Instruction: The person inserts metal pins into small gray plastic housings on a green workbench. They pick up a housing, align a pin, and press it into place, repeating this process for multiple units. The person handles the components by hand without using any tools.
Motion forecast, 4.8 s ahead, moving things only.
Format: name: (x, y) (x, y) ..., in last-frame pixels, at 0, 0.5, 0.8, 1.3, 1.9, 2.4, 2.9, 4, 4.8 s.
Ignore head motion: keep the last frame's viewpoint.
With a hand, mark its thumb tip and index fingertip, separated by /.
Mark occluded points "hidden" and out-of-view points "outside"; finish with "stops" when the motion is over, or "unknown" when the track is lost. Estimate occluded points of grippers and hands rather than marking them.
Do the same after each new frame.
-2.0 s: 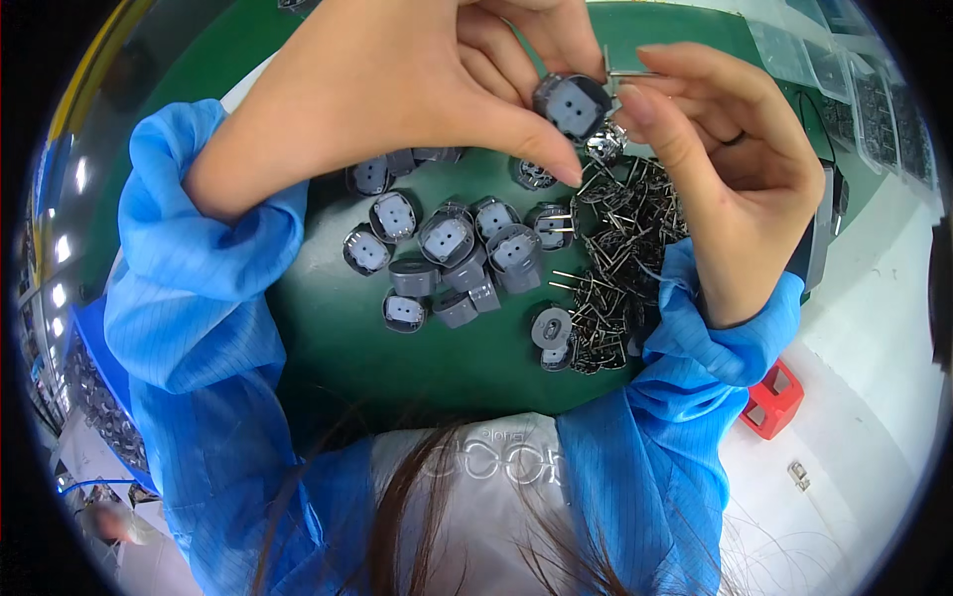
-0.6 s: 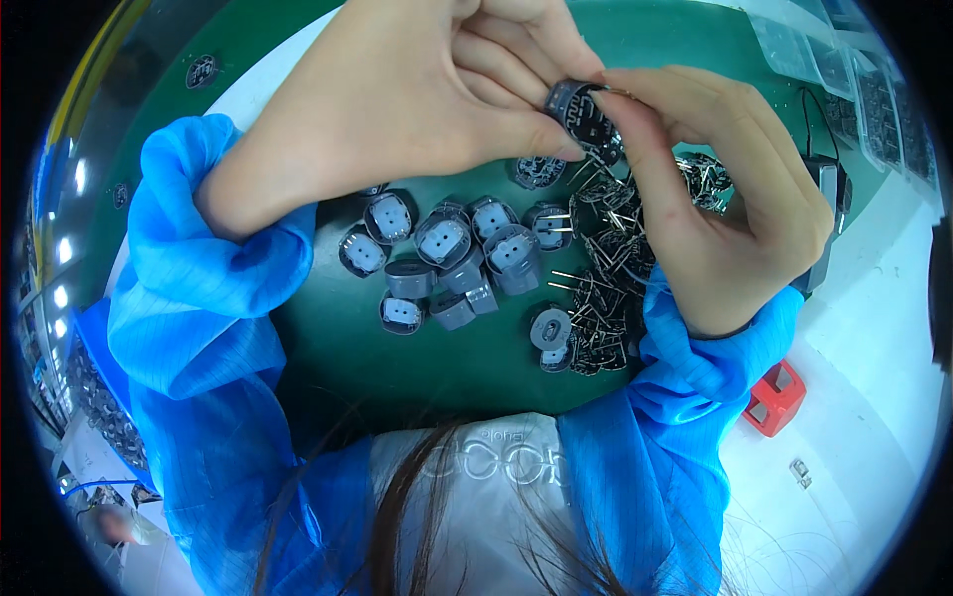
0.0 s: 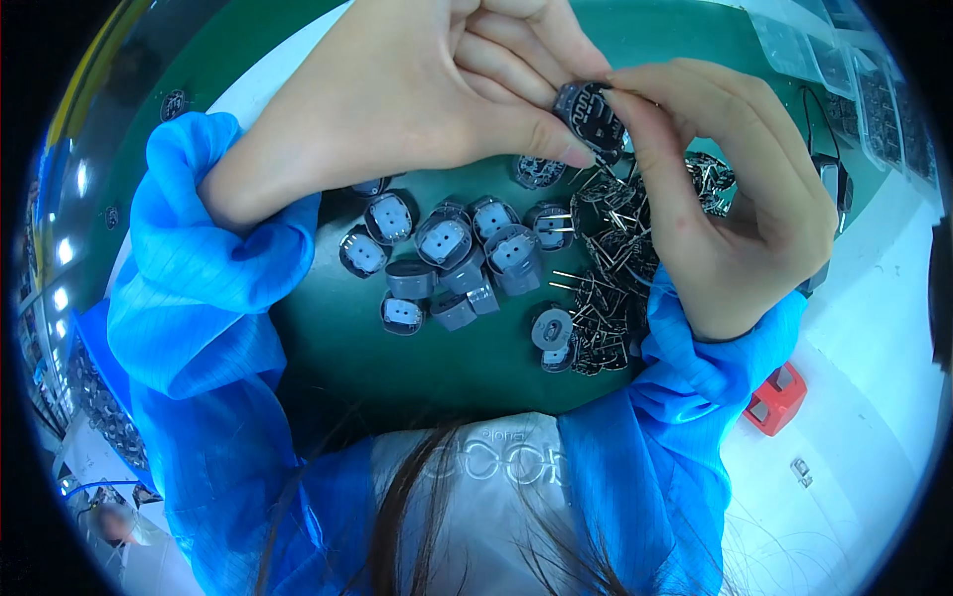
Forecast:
gray plastic housing: (584, 113) (593, 116) (599, 110) (587, 119) (568, 49) (604, 63) hidden hidden hidden
black circuit board with metal pins: (597, 121) (605, 119) (609, 113) (598, 124) (580, 71) (616, 81) hidden hidden hidden
gray plastic housing: hidden hidden hidden hidden hidden hidden hidden (538, 79) (569, 102)
black circuit board with metal pins: (538, 167) (538, 167) (538, 167) (538, 167) (538, 167) (538, 167) (535, 167) (637, 98) (571, 104)
left hand: (551, 159)/(570, 104) (558, 171)/(576, 107) (572, 172)/(587, 102) (554, 164)/(574, 108) (545, 83)/(568, 38) (580, 105)/(611, 37) outside (539, 129)/(559, 51) (559, 139)/(565, 102)
right hand: (633, 103)/(631, 78) (649, 105)/(645, 87) (666, 86)/(669, 69) (613, 92)/(610, 86) (583, 84)/(580, 13) (638, 86)/(628, 39) (538, 168)/(544, 123) (642, 83)/(643, 52) (609, 89)/(616, 57)

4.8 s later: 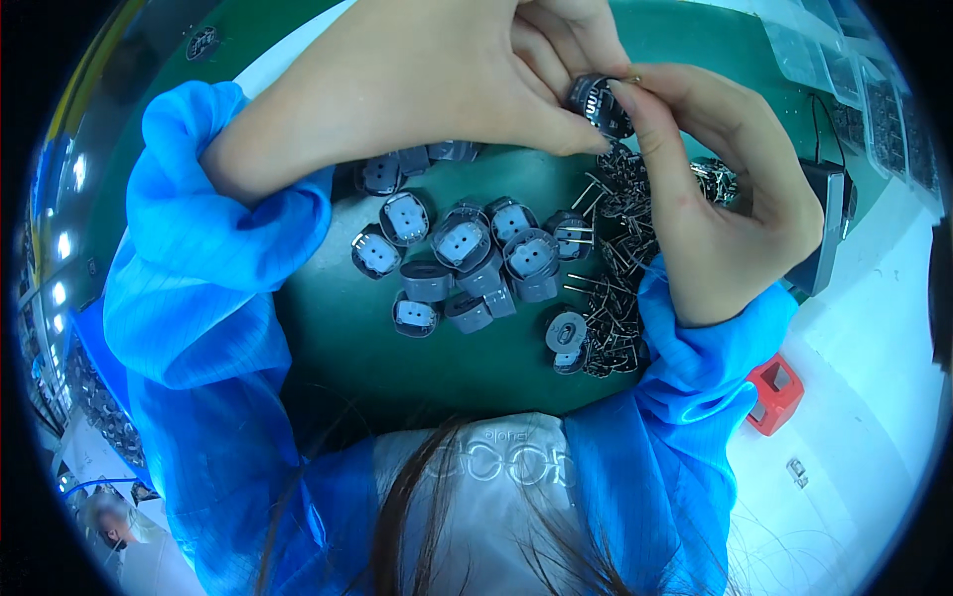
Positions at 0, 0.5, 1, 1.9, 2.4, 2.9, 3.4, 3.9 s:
gray plastic housing: (596, 104) (601, 92) (604, 52) hidden hidden hidden hidden hidden
black circuit board with metal pins: (608, 109) (618, 96) (614, 71) hidden hidden hidden hidden hidden
gray plastic housing: hidden hidden hidden (493, 85) (575, 87) (569, 111) (612, 109) (595, 119)
black circuit board with metal pins: hidden hidden hidden (596, 99) (608, 102) (583, 117) (696, 110) (608, 126)
left hand: (585, 142)/(591, 104) (584, 125)/(619, 82) (562, 101)/(584, 59) (470, 121)/(510, 77) (556, 124)/(586, 76) (544, 154)/(571, 126) (572, 168)/(610, 97) (547, 161)/(597, 99)
right hand: (635, 94)/(644, 62) (640, 94)/(642, 48) (626, 77)/(621, 24) (631, 121)/(630, 110) (636, 91)/(640, 51) (612, 114)/(621, 93) (712, 104)/(738, 64) (639, 108)/(660, 77)

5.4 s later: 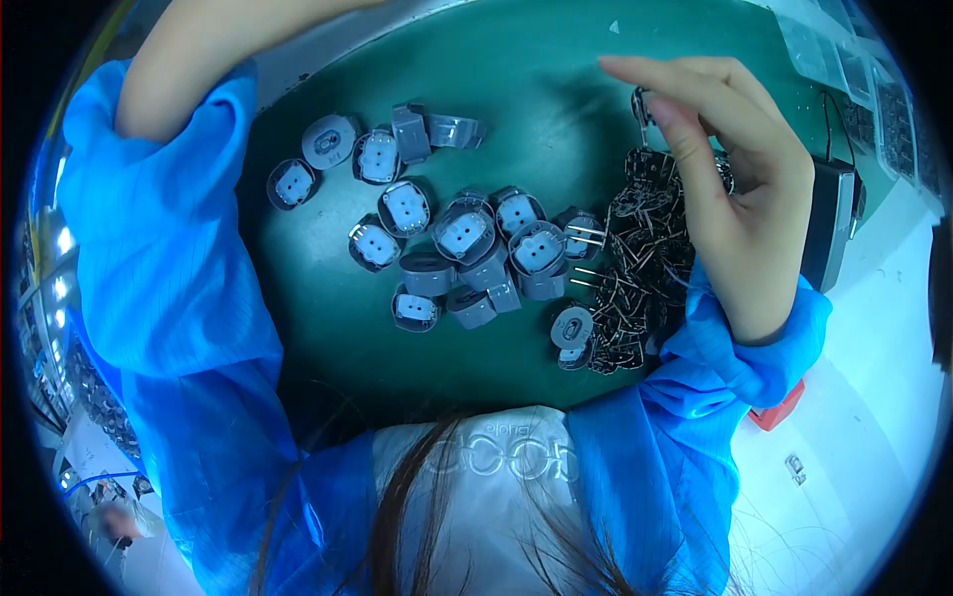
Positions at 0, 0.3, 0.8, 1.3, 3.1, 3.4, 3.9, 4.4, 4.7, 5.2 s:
gray plastic housing: (456, 133) (461, 121) (581, 75) (604, 89) hidden hidden hidden hidden hidden hidden
black circuit board with metal pins: (643, 109) (684, 104) (653, 111) (626, 98) hidden hidden hidden hidden hidden hidden
gray plastic housing: (517, 213) (517, 213) (517, 213) (517, 213) (560, 183) (643, 73) (625, 100) (603, 108) (616, 96) (622, 54)
black circuit board with metal pins: hidden hidden hidden hidden (673, 106) (702, 98) (650, 94) (620, 118) (636, 113) (634, 73)
left hand: outside (405, 161)/(498, 110) (557, 149)/(621, 71) (580, 150)/(603, 88) (524, 201)/(592, 161) (630, 148)/(675, 80) (620, 154)/(642, 87) (587, 173)/(609, 102) (611, 158)/(640, 99) (596, 92)/(641, 15)
right hand: (661, 108)/(614, 67) (651, 120)/(658, 78) (663, 99)/(671, 55) (651, 89)/(672, 51) (686, 136)/(680, 81) (728, 123)/(722, 71) (679, 106)/(700, 43) (653, 99)/(677, 71) (665, 86)/(666, 36) (657, 76)/(643, 27)

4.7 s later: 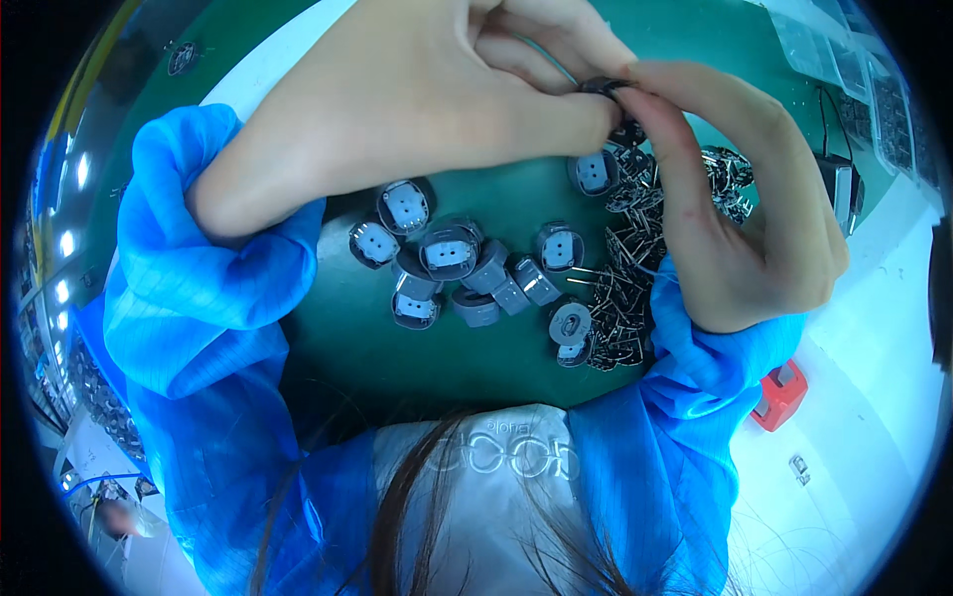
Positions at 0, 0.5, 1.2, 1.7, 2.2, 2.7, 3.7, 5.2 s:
gray plastic housing: (602, 98) (609, 59) (628, 103) (631, 96) (595, 92) hidden hidden hidden
black circuit board with metal pins: (621, 113) (620, 76) (646, 112) (640, 110) hidden hidden hidden hidden
gray plastic housing: (593, 171) (593, 171) (593, 171) (593, 171) (593, 171) (593, 171) (619, 99) hidden
black circuit board with metal pins: hidden hidden hidden hidden hidden (628, 166) (632, 107) hidden
left hand: (597, 156)/(625, 101) (581, 95)/(623, 21) (580, 167)/(665, 103) (582, 172)/(654, 95) (557, 74)/(626, 15) (492, 42)/outside (606, 152)/(622, 92) outside
right hand: (650, 87)/(646, 40) (644, 78)/(631, 32) (650, 114)/(595, 48) (623, 117)/(572, 35) (598, 128)/(598, 32) (665, 137)/(673, 120) (651, 104)/(668, 65) (628, 200)/(636, 145)

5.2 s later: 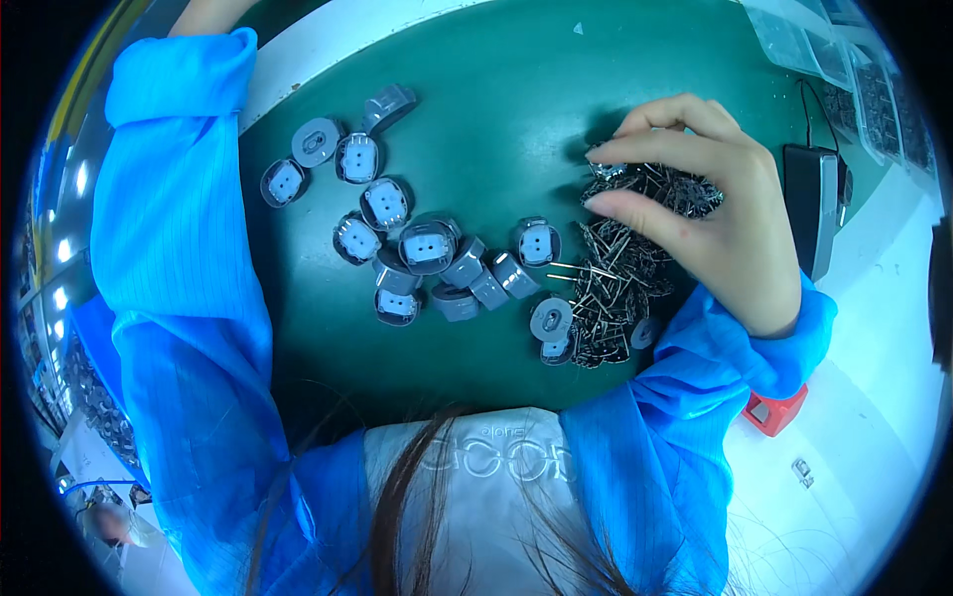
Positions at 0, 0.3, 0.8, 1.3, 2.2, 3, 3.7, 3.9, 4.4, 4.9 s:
gray plastic housing: (536, 243) (536, 243) (565, 97) (576, 105) (586, 99) hidden hidden hidden hidden hidden
black circuit board with metal pins: (606, 164) (601, 152) (629, 99) (591, 117) (601, 111) hidden hidden hidden hidden hidden
gray plastic housing: (387, 107) (387, 107) (387, 107) (387, 107) (387, 107) (387, 107) (387, 107) (442, 95) (493, 66) (475, 68)
black circuit board with metal pins: hidden hidden hidden hidden hidden hidden (664, 183) (630, 95) (603, 108) (601, 69)
gray plastic housing: (357, 158) (357, 158) (357, 158) (357, 158) (357, 158) (357, 158) (357, 158) (407, 154) (475, 157) (475, 157)
left hand: outside (494, 134)/(532, 120) (542, 149)/(565, 101) (540, 146)/(572, 91) (577, 154)/(606, 104) outside (358, 91)/(418, 29) (423, 137)/(466, 90) (497, 129)/(508, 76) (493, 124)/(489, 78)
right hand: (608, 196)/(614, 142) (609, 156)/(615, 122) (626, 109)/(638, 69) (616, 106)/(622, 72) (635, 99)/(632, 73) (651, 84)/(667, 28) (655, 120)/(654, 99) (640, 94)/(628, 64) (595, 123)/(565, 84) (622, 103)/(613, 73)

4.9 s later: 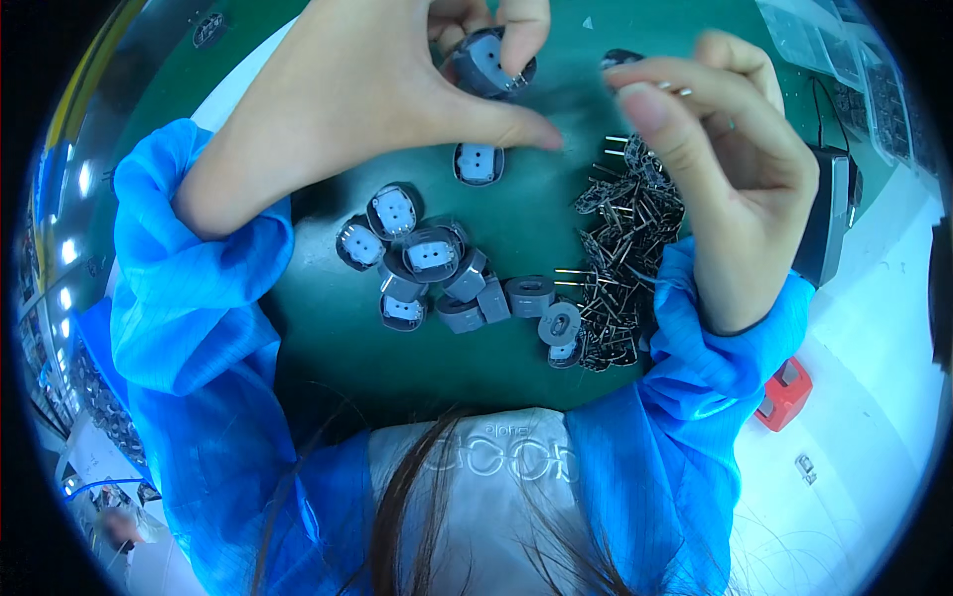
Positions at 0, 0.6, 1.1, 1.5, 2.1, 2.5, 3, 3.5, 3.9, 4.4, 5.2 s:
gray plastic housing: (490, 64) (579, 73) (569, 108) (564, 107) (566, 90) hidden hidden hidden hidden hidden hidden
black circuit board with metal pins: (624, 69) (620, 119) (586, 116) (579, 116) (577, 112) hidden hidden hidden hidden hidden hidden
gray plastic housing: (478, 161) (478, 161) (478, 161) (478, 161) (478, 161) (478, 161) (478, 161) (537, 110) (538, 67) (543, 51) (400, 20)
black circuit board with metal pins: hidden hidden hidden hidden hidden hidden (631, 146) (594, 140) (634, 110) (643, 97) (610, 92)
black circuit board with metal pins: hidden hidden hidden hidden hidden hidden hidden (572, 114) (597, 83) (607, 74) (604, 35)
left hand: (507, 122)/(504, 75) (611, 105)/(673, 17) (537, 156)/(567, 90) (551, 163)/(594, 104) (537, 147)/(568, 90) outside (424, 141)/(497, 85) (532, 164)/(558, 104) (566, 138)/(577, 73) (593, 138)/(599, 63) (547, 57)/(523, 63)
right hand: (646, 105)/(636, 73) (645, 108)/(673, 52) (617, 109)/(624, 68) (604, 106)/(615, 84) (545, 130)/(547, 67) (673, 111)/(663, 76) (650, 137)/(661, 121) (587, 176)/(596, 96) (647, 111)/(661, 66) (668, 110)/(684, 63) (626, 123)/(635, 109)

